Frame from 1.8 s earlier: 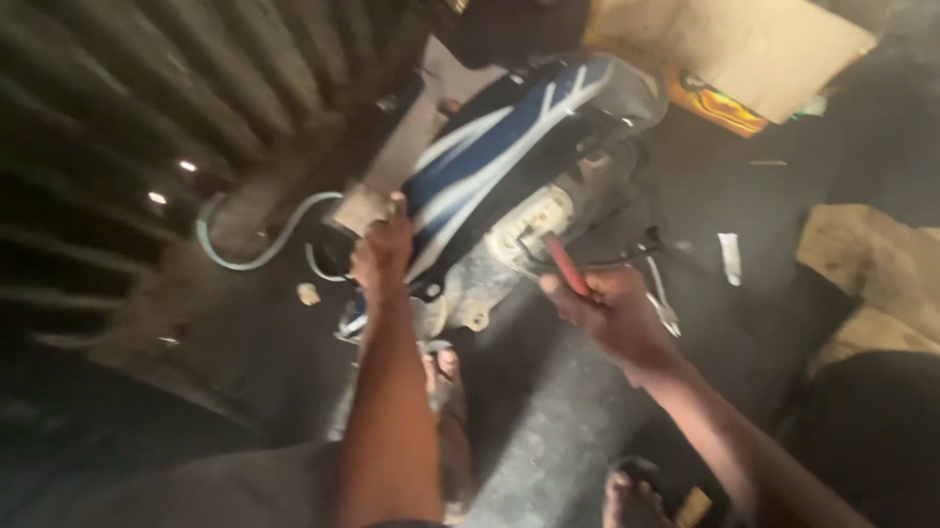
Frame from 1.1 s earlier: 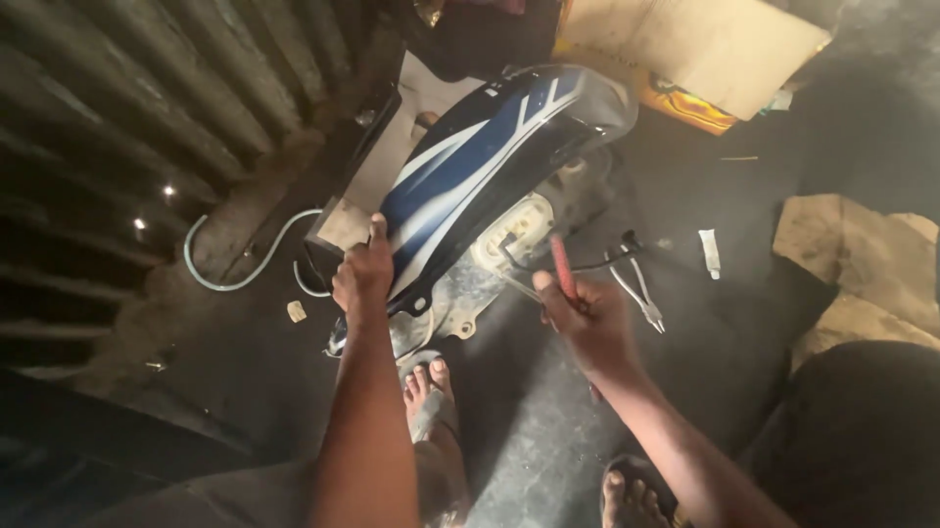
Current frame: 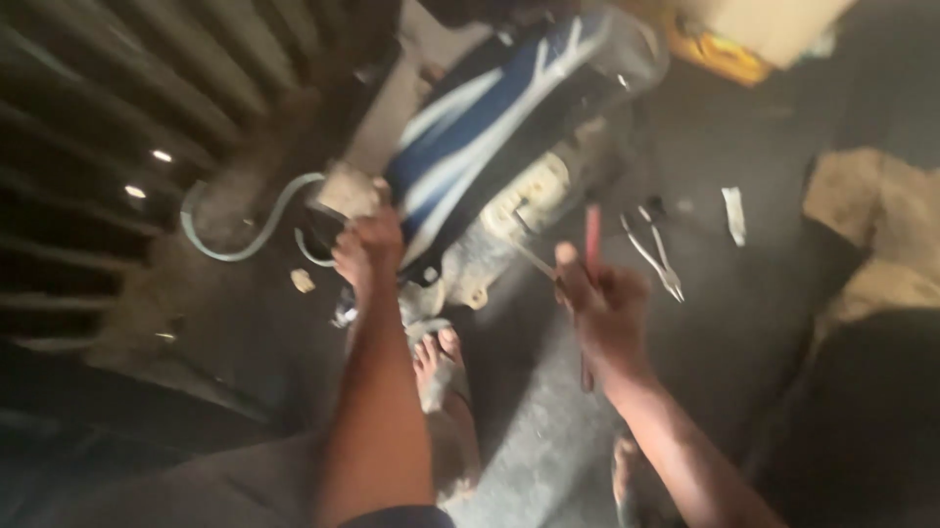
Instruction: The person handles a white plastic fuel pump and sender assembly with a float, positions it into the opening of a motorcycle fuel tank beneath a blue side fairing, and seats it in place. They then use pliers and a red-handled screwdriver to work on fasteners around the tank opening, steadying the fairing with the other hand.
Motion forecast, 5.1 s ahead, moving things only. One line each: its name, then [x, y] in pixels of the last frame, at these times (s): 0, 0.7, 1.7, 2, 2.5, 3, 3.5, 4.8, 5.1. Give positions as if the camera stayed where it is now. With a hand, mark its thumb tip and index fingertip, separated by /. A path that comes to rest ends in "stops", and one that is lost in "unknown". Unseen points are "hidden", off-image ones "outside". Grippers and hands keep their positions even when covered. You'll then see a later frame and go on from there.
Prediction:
red T-handle socket wrench: [586, 289] [577, 287] [638, 172] [630, 159] [641, 160] [643, 168] [625, 199] [624, 169] [604, 192]
left hand: [387, 197]/[368, 209] [389, 181]/[372, 219] [375, 184]/[366, 224] [376, 184]/[366, 224] [374, 185]/[363, 225] [374, 191]/[367, 221] [567, 210]/[595, 225] [563, 194]/[582, 185] [566, 190]/[587, 184]
right hand: [563, 252]/[562, 295] [566, 250]/[558, 294] [611, 129]/[624, 172] [587, 136]/[608, 166] [615, 112]/[631, 168] [606, 139]/[618, 180] [596, 168]/[606, 207] [575, 130]/[589, 179] [575, 163]/[594, 196]

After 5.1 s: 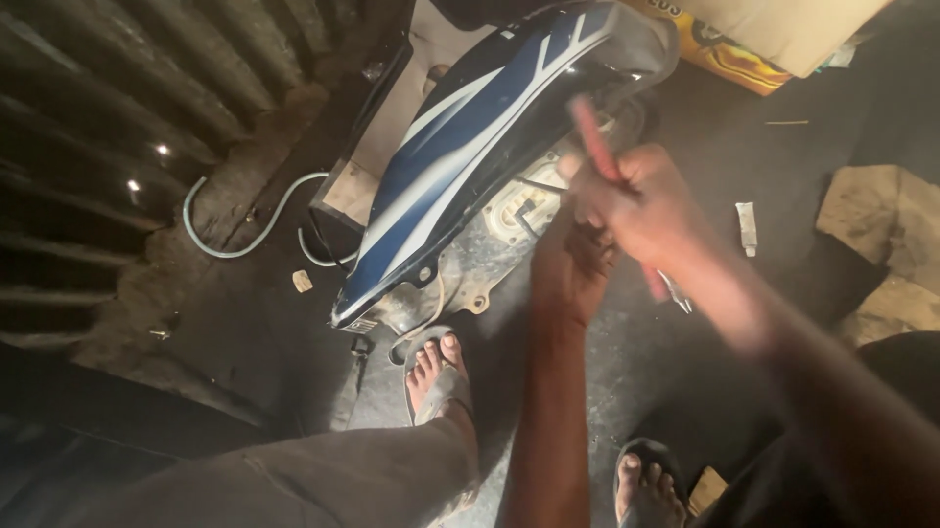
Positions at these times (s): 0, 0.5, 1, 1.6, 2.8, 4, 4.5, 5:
red T-handle socket wrench: [611, 199] [618, 211] [626, 202] [618, 218] [580, 242] [607, 256] [604, 236] [603, 234]
left hand: [570, 197]/[592, 191] [570, 196]/[592, 191] [574, 198]/[595, 195] [575, 202]/[594, 197] [554, 221]/[567, 201] [537, 217]/[531, 221] [363, 221]/[345, 238] [360, 237]/[354, 215]
right hand: [582, 169]/[601, 204] [673, 200]/[698, 141] [626, 223]/[651, 223] [657, 261]/[636, 193] [565, 275]/[554, 217] [537, 291]/[561, 226] [589, 253]/[576, 222] [579, 241]/[570, 209]

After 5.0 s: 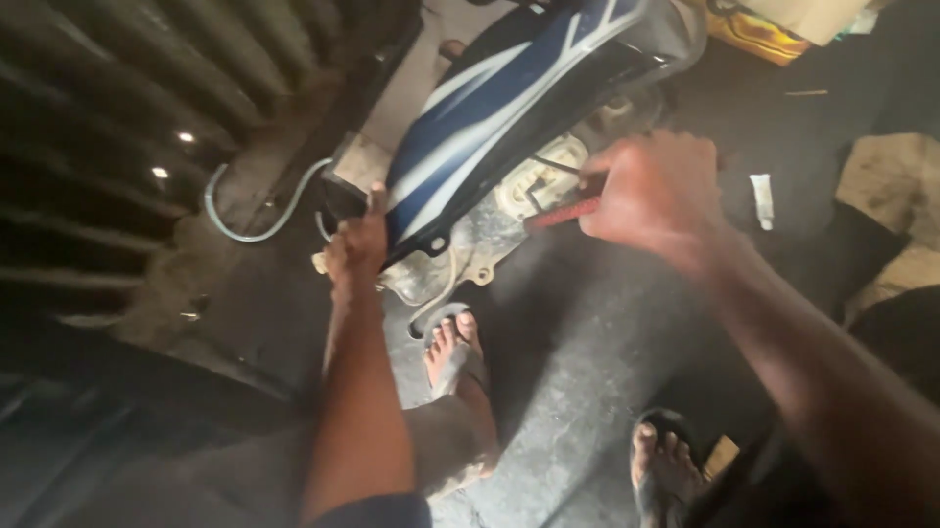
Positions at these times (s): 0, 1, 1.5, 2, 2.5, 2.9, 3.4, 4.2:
red T-handle socket wrench: [609, 198] [597, 205] [593, 231] [614, 211] [567, 229] [601, 220] [590, 211] [581, 210]
blue and black motorcycle fuel tank: [514, 132] [500, 134] [498, 131] [496, 135] [506, 132] [509, 132] [506, 127] [494, 147]
left hand: [379, 206]/[374, 186] [382, 189]/[361, 231] [379, 189]/[360, 229] [377, 193]/[357, 232] [378, 206]/[372, 195] [376, 211]/[373, 198] [381, 177]/[363, 209] [543, 192]/[565, 198]
right hand: [586, 205]/[579, 174] [594, 214]/[590, 200] [585, 250]/[565, 211] [610, 228]/[578, 197] [562, 247]/[563, 229] [565, 207]/[592, 230] [587, 166]/[563, 203] [603, 184]/[617, 172]

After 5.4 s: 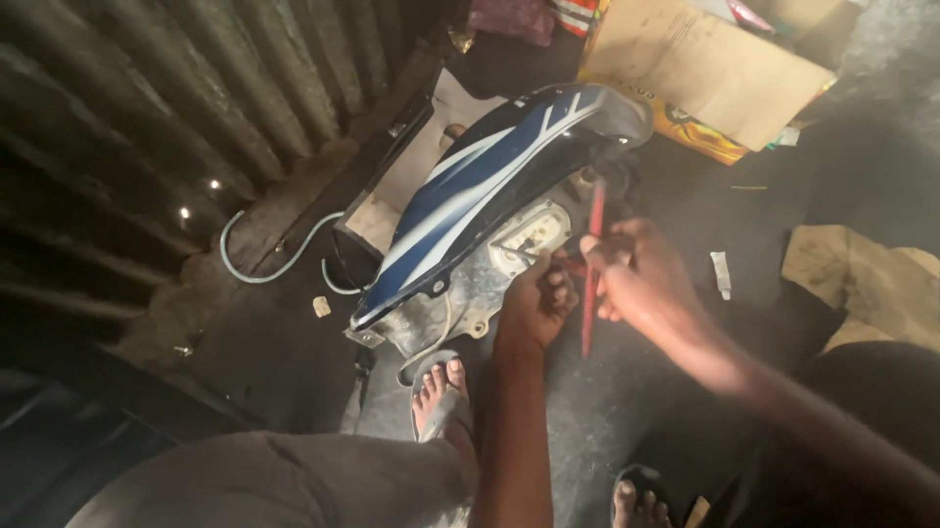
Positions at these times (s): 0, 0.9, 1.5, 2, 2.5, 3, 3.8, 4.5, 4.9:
red T-handle socket wrench: [582, 268] [572, 288] [558, 265] [542, 281] [533, 276] [533, 266] [554, 263] [599, 330] [598, 324]
blue and black motorcycle fuel tank: [496, 208] [496, 208] [514, 195] [509, 195] [502, 187] [509, 184] [502, 206] stops
left hand: [545, 252]/[560, 258] [446, 239]/[450, 249] [408, 237]/[376, 251] [412, 236]/[377, 251] [407, 239]/[385, 246] [413, 239]/[388, 247] [510, 275]/[490, 264] [556, 300]/[575, 303] [554, 298]/[574, 300]
right hand: [581, 245]/[608, 233] [586, 323]/[572, 280] [537, 290]/[547, 248] [523, 317]/[529, 280] [509, 307]/[526, 268] [510, 290]/[536, 258] [536, 290]/[549, 260] [595, 360]/[592, 326] [590, 352]/[590, 323]

